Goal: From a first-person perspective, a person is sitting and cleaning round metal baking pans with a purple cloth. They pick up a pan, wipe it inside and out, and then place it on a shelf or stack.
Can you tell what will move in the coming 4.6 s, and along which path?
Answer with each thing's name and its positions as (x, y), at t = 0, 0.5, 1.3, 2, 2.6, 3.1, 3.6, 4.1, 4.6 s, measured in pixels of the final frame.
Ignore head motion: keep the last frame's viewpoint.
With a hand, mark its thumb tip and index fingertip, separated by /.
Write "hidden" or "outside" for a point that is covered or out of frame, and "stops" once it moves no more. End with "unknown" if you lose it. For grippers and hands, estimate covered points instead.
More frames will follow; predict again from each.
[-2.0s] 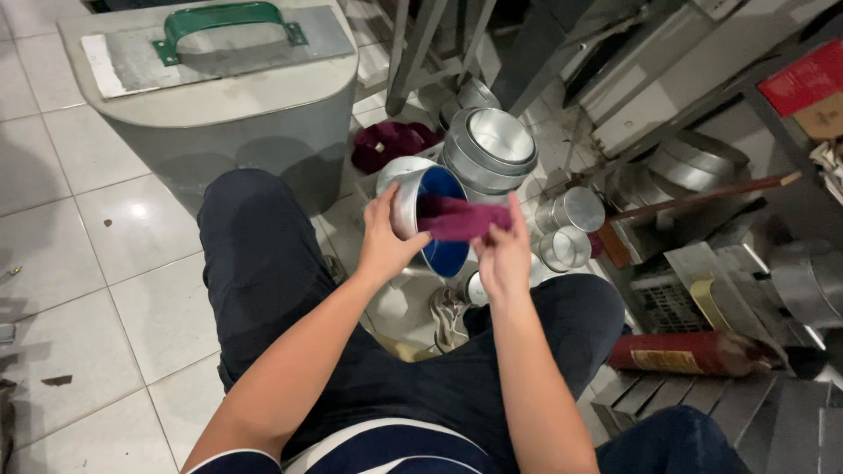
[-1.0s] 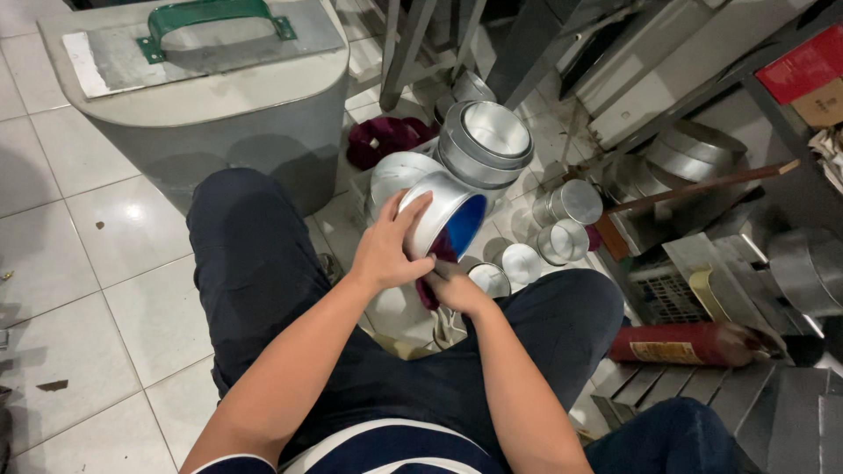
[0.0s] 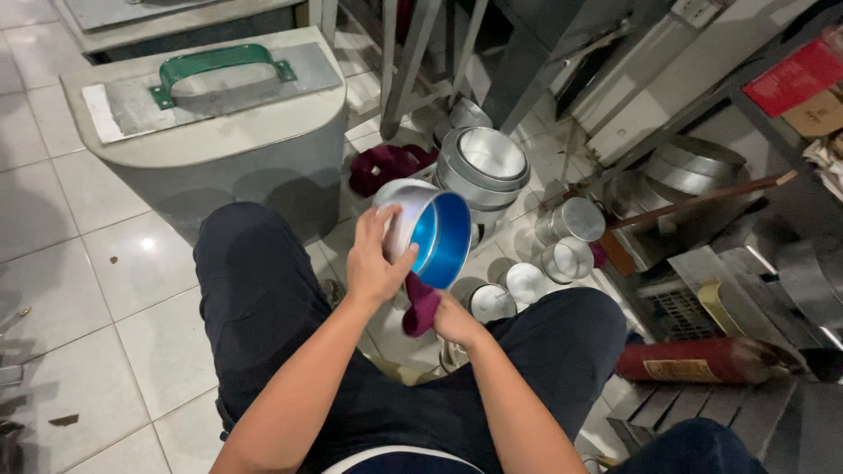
round metal pan with blue interior: (429, 236) (432, 243) (468, 258) (471, 257) (447, 240) (447, 265) (395, 214) (404, 229) (432, 238)
purple cloth: (420, 305) (434, 300) (518, 275) (529, 264) (425, 270) (400, 294) (454, 251) (452, 255) (482, 246)
left hand: (420, 259)/(402, 217) (434, 273)/(432, 238) (442, 315)/(447, 251) (429, 315)/(441, 252) (405, 226)/(389, 226) (418, 243)/(392, 215) (373, 221)/(337, 200) (389, 228)/(354, 206) (403, 240)/(385, 215)
right hand: (423, 301)/(405, 304) (422, 307)/(420, 284) (502, 257)/(509, 264) (521, 254)/(516, 257) (419, 294)/(442, 306) (388, 305)/(387, 307) (495, 280)/(482, 261) (478, 275)/(468, 253) (458, 249)/(456, 273)

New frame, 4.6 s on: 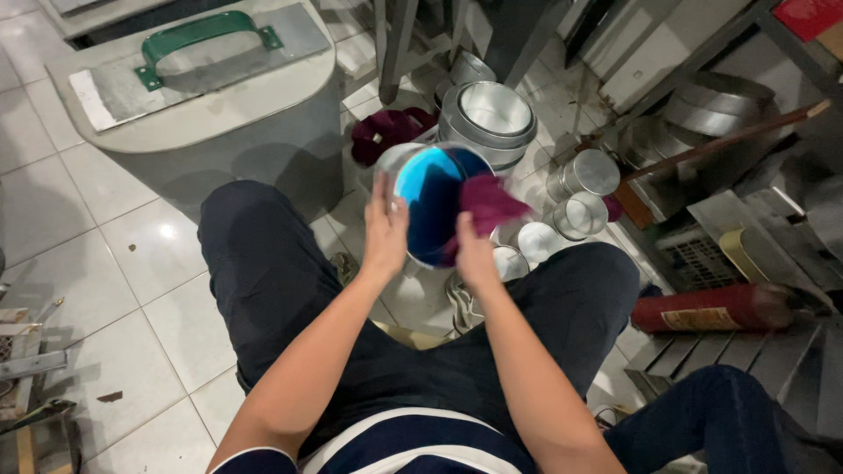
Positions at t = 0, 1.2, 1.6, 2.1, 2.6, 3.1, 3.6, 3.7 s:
round metal pan with blue interior: (436, 201) (466, 240) (450, 215) (452, 220) (474, 177) (509, 132) (550, 122) (560, 118)
purple cloth: (489, 207) (464, 215) (453, 224) (434, 228) (441, 197) (471, 144) (535, 137) (545, 133)
left hand: (405, 206)/(386, 182) (440, 229)/(428, 199) (422, 211)/(405, 179) (418, 210)/(408, 180) (421, 160)/(427, 136) (473, 96)/(476, 90) (540, 83)/(528, 83) (547, 82)/(533, 80)
right hand: (464, 211)/(464, 236) (426, 240)/(436, 218) (424, 255)/(434, 252) (412, 266)/(413, 253) (420, 239)/(424, 233) (453, 169)/(456, 166) (506, 176)/(516, 153) (508, 173)/(525, 150)

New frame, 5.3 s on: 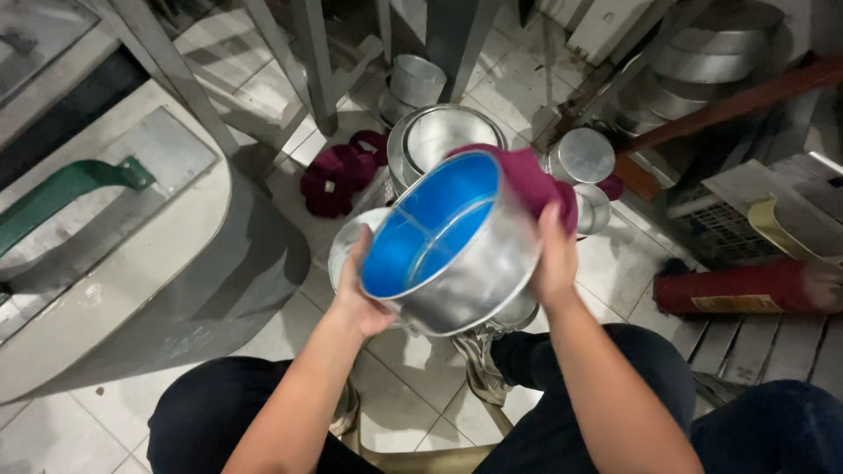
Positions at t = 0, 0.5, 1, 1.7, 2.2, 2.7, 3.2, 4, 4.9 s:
round metal pan with blue interior: (450, 245) (452, 275) (451, 306) (413, 259) (411, 237) (399, 256) (393, 253) (401, 229) (408, 237)
purple cloth: (533, 184) (516, 182) (514, 233) (437, 200) (469, 203) (435, 224) (432, 220) (444, 210) (455, 209)
left hand: (369, 226)/(421, 251) (391, 247)/(421, 258) (346, 216)/(410, 225) (376, 236)/(381, 276) (383, 239)/(380, 282) (393, 242)/(382, 286) (385, 238)/(384, 282) (335, 231)/(361, 242) (347, 221)/(374, 232)
right hand: (541, 214)/(531, 199) (531, 202)/(515, 205) (513, 213)/(510, 215) (450, 267)/(432, 232) (469, 234)/(469, 208) (452, 250)/(457, 219) (431, 273)/(434, 242) (426, 280)/(404, 234) (445, 267)/(434, 223)

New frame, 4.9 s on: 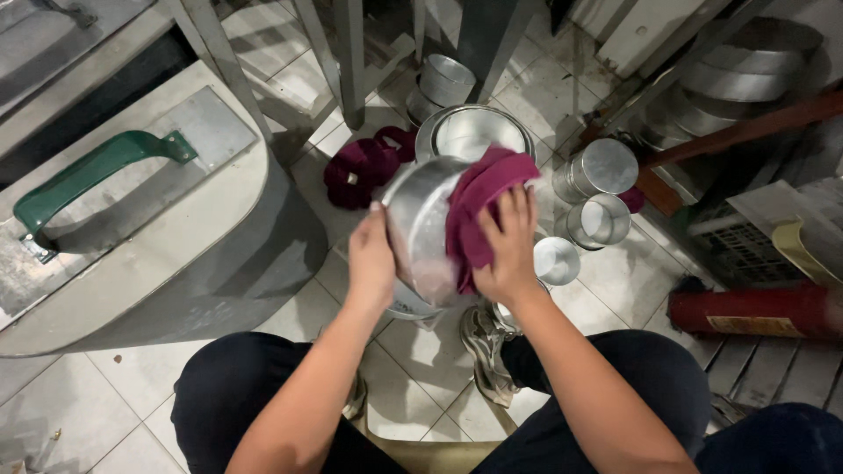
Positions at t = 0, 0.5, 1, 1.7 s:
round metal pan with blue interior: (435, 229) (441, 239) (456, 236) (454, 246)
purple cloth: (485, 204) (471, 228) (519, 207) (453, 238)
left hand: (378, 209)/(402, 222) (388, 218)/(408, 236) (391, 222)/(404, 257) (408, 246)/(410, 267)
right hand: (470, 261)/(463, 217) (442, 288)/(441, 236) (525, 224)/(515, 204) (443, 296)/(447, 239)

